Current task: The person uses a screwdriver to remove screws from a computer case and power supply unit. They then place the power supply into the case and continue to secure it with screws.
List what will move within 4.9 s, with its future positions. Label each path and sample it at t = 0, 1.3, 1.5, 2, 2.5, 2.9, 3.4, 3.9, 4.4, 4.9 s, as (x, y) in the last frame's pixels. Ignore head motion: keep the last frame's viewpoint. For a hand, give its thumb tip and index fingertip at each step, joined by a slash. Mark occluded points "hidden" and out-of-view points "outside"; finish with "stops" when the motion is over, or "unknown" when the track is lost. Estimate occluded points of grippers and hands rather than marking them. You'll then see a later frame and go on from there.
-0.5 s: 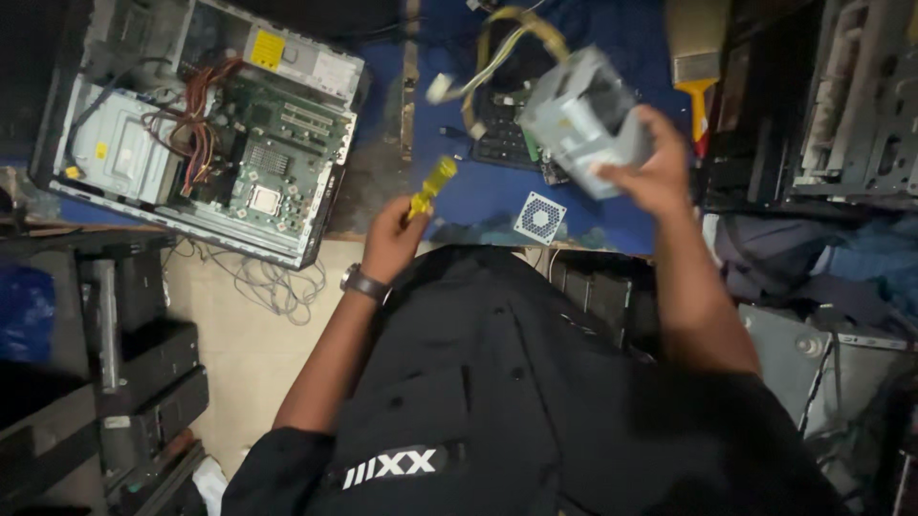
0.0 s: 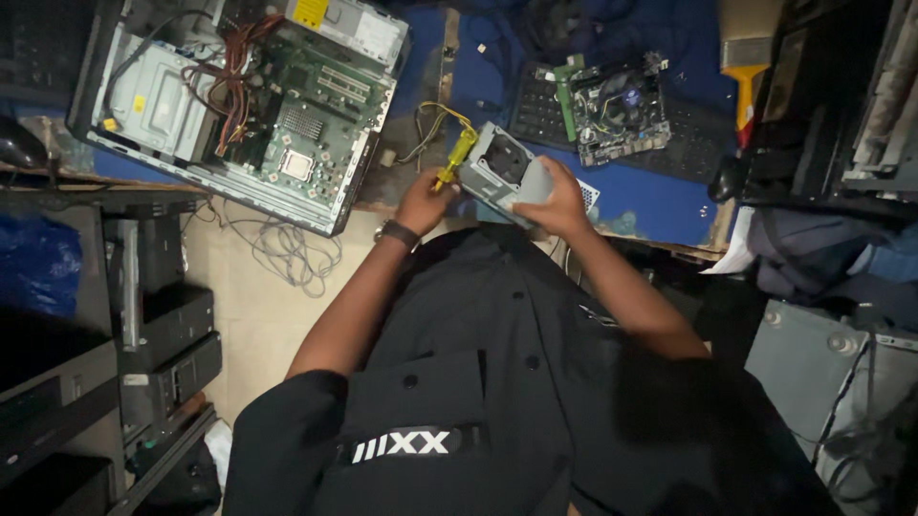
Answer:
gray metal power supply unit with cables: (506, 175) (489, 179) (493, 181) (479, 201) (470, 193) (473, 186) (493, 172) (502, 160) (492, 196) (503, 202)
yellow-handled screwdriver: (453, 162) (446, 165) (447, 167) (442, 185) (424, 195) (430, 169) (451, 136) (451, 142) (472, 143) (472, 175)
left hand: (455, 187)/(451, 175) (468, 188)/(454, 178) (467, 191)/(458, 186) (454, 221)/(442, 176) (440, 214)/(438, 163) (447, 197)/(443, 173) (469, 158)/(465, 157) (440, 113)/(483, 137) (490, 182)/(513, 173) (494, 206)/(487, 147)
right hand: (514, 207)/(541, 158) (501, 216)/(521, 163) (503, 219)/(515, 171) (492, 237)/(508, 183) (480, 224)/(497, 173) (486, 203)/(502, 158) (494, 210)/(512, 162) (499, 214)/(530, 155) (517, 199)/(501, 196) (527, 188)/(565, 122)

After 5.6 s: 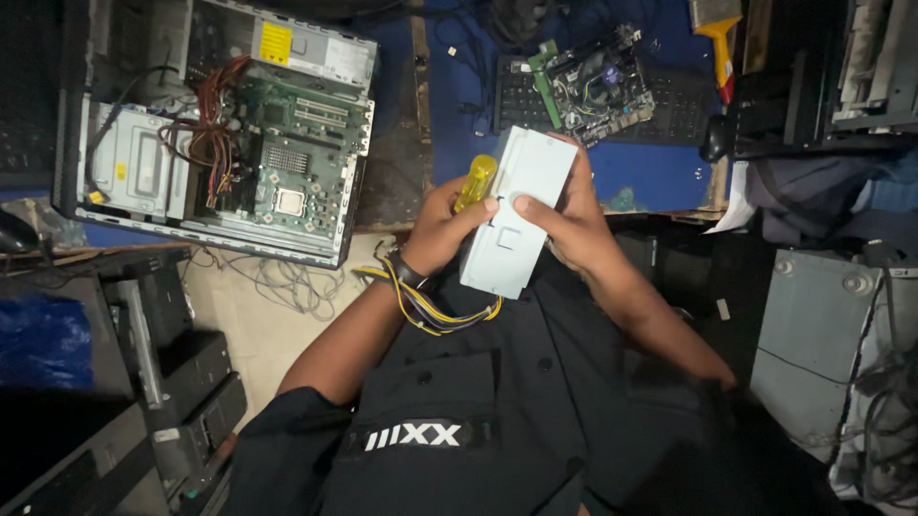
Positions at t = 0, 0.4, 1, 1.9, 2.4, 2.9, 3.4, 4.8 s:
gray metal power supply unit with cables: (518, 212) (516, 208) (519, 205) (512, 215) (511, 218) (520, 212) (496, 198) (526, 172)
yellow-handled screwdriver: (473, 186) (474, 178) (468, 180) (459, 164) (472, 168) (478, 162) (467, 103) (423, 120)
left hand: (490, 205)/(501, 192) (485, 199)/(495, 185) (487, 200)/(493, 183) (482, 182)/(487, 187) (494, 176)/(497, 195) (503, 170)/(502, 197) (492, 137)/(521, 159) (475, 151)/(437, 109)
right hand: (520, 203)/(547, 138) (519, 202)/(549, 134) (520, 199)/(554, 135) (509, 209)/(554, 134) (509, 213)/(552, 139) (517, 200)/(552, 151) (537, 242)/(580, 133) (522, 224)/(517, 180)

